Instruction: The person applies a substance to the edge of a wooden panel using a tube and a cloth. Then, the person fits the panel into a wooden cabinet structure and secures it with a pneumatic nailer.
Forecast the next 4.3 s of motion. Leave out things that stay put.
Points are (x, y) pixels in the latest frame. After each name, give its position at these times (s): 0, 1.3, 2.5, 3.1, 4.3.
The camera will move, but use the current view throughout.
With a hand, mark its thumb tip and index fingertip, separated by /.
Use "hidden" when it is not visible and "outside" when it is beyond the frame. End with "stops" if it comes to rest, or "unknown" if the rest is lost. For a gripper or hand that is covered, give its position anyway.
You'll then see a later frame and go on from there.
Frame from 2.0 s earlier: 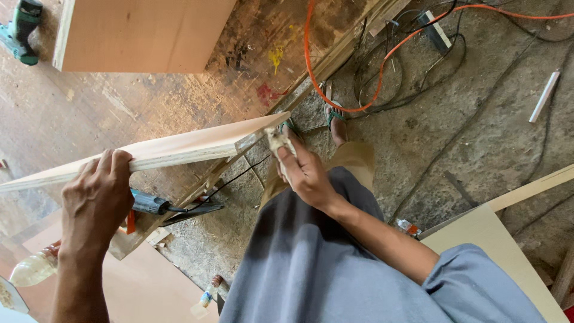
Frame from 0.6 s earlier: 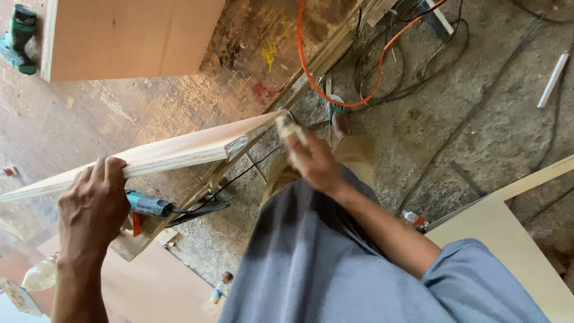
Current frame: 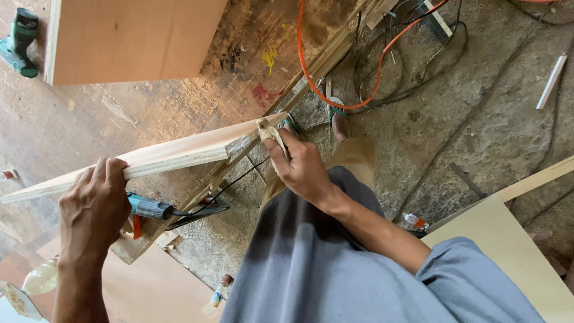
crumpled white cloth-like glue tube: (272, 137) (290, 120) stops
left hand: (115, 176)/(119, 173) (119, 185)/(118, 174) (118, 187)/(118, 174) (116, 190)/(119, 174) (113, 180)/(117, 179)
right hand: (267, 145)/(267, 145) (287, 122)/(290, 128) (293, 120)/(290, 120) (294, 120)/(296, 124) (290, 119)/(294, 125)

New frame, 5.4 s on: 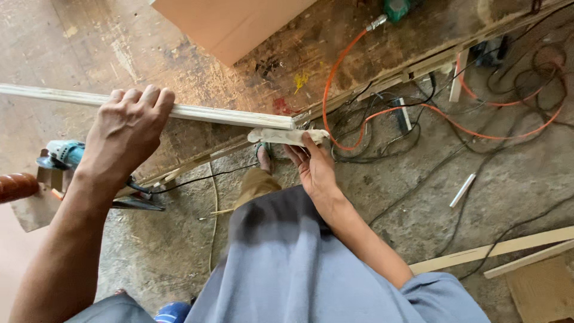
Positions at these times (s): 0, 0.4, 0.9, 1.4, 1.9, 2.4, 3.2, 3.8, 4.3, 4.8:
plywood panel: (148, 107) (139, 112) (143, 119) (152, 123) (25, 86) outside outside outside outside outside
crumpled white cloth-like glue tube: (289, 136) (289, 132) (383, 106) (398, 149) (310, 131) (162, 109) (74, 107) stops
left hand: (153, 111)/(163, 104) (154, 115)/(166, 104) (149, 116)/(162, 108) (150, 118)/(150, 105) outside outside unknown
right hand: (304, 136)/(301, 135) (313, 129)/(310, 126) (443, 124)/(436, 105) (408, 145)/(412, 143) (313, 127)/(328, 141) (169, 111)/(180, 108) (70, 98)/(79, 92) outside (15, 2)/outside outside

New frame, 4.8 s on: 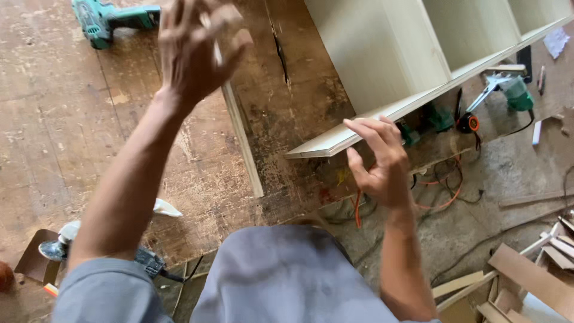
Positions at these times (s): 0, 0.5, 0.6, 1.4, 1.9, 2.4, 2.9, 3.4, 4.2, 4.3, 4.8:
plywood panel: (224, 94) (223, 75) (228, 72) (235, 35) (245, 53) (243, 33) (248, 31) (249, 38) (267, 55) stops
left hand: (250, 51)/(235, 28) (244, 188)/(259, 147) (259, 189)/(270, 158) (287, 172)/(284, 147) (301, 165)/(307, 138) (298, 164)/(302, 134) (306, 158)/(306, 131) (301, 163)/(304, 135) (324, 123)/(312, 123) (325, 123)/(313, 124) (321, 154)/(316, 125)
right hand: (348, 147)/(346, 121) (338, 159)/(337, 133) (337, 157)/(337, 137) (348, 157)/(338, 151) (353, 169)/(334, 155) (353, 164)/(339, 154) (348, 164)/(338, 154) (350, 161)/(337, 156) (349, 163)/(340, 151) (348, 163)/(341, 149) (348, 158)/(346, 150)

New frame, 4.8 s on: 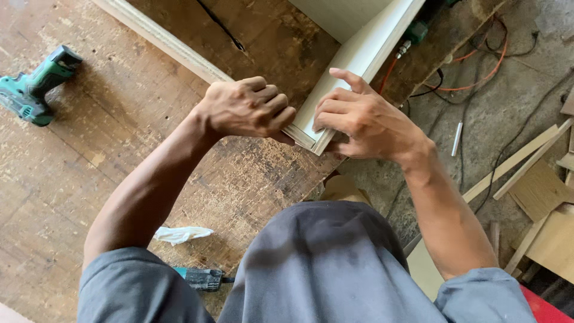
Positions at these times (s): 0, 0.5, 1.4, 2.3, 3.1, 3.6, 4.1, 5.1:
plywood panel: (184, 56) (187, 55) (172, 29) (215, 39) (155, 63) (184, 63) (207, 69) (233, 88)
teal pneumatic nailer: (422, 25) (422, 25) (422, 25) (427, 14) (428, 100) (429, 192) (393, 202) (361, 213)
left hand: (298, 142)/(277, 111) (308, 149)/(289, 116) (312, 144)/(295, 119) (313, 146)/(287, 140) (305, 157)/(296, 125) (299, 158)/(301, 118) (313, 156)/(297, 120) (319, 156)/(296, 122)
right hand: (331, 131)/(322, 126) (331, 129)/(325, 125) (327, 140)/(322, 104) (416, 27)/(423, 27) unknown

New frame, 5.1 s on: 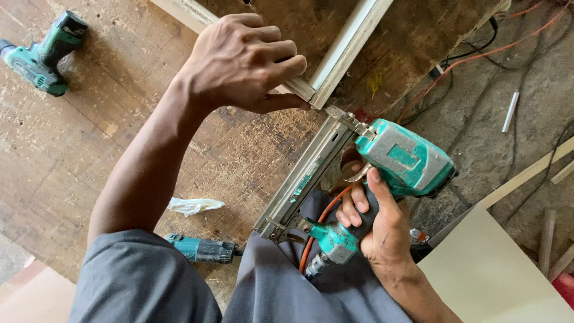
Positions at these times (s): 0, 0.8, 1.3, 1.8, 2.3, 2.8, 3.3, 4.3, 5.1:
plywood panel: (202, 22) (194, 17) (197, 17) (196, 20) (194, 21) (193, 20) (194, 17) (197, 17) (196, 11)
right hand: (372, 173)/(357, 177) (370, 177)/(354, 179) (368, 177)/(353, 180) (367, 177)/(351, 181) (367, 177)/(351, 182) (366, 178)/(351, 182) (366, 178)/(350, 179) (363, 180)/(349, 183) (361, 172)/(345, 176)

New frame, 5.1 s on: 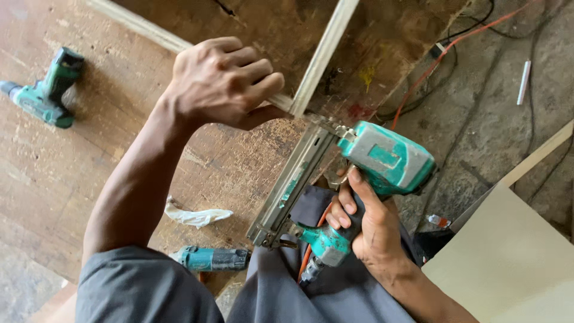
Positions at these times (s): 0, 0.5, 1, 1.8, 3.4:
plywood panel: (166, 39) (167, 41) (186, 71) (276, 100) hidden
teal pneumatic nailer: (345, 179) (347, 181) (353, 156) (326, 138) (308, 141)
left hand: (291, 109)/(264, 85) (291, 109)/(264, 86) (297, 120)/(274, 80) (298, 108)/(285, 67) unknown
right hand: (353, 173)/(338, 178) (354, 176)/(339, 180) (361, 144)/(360, 164) (333, 124)/(335, 137) (316, 124)/(316, 147)

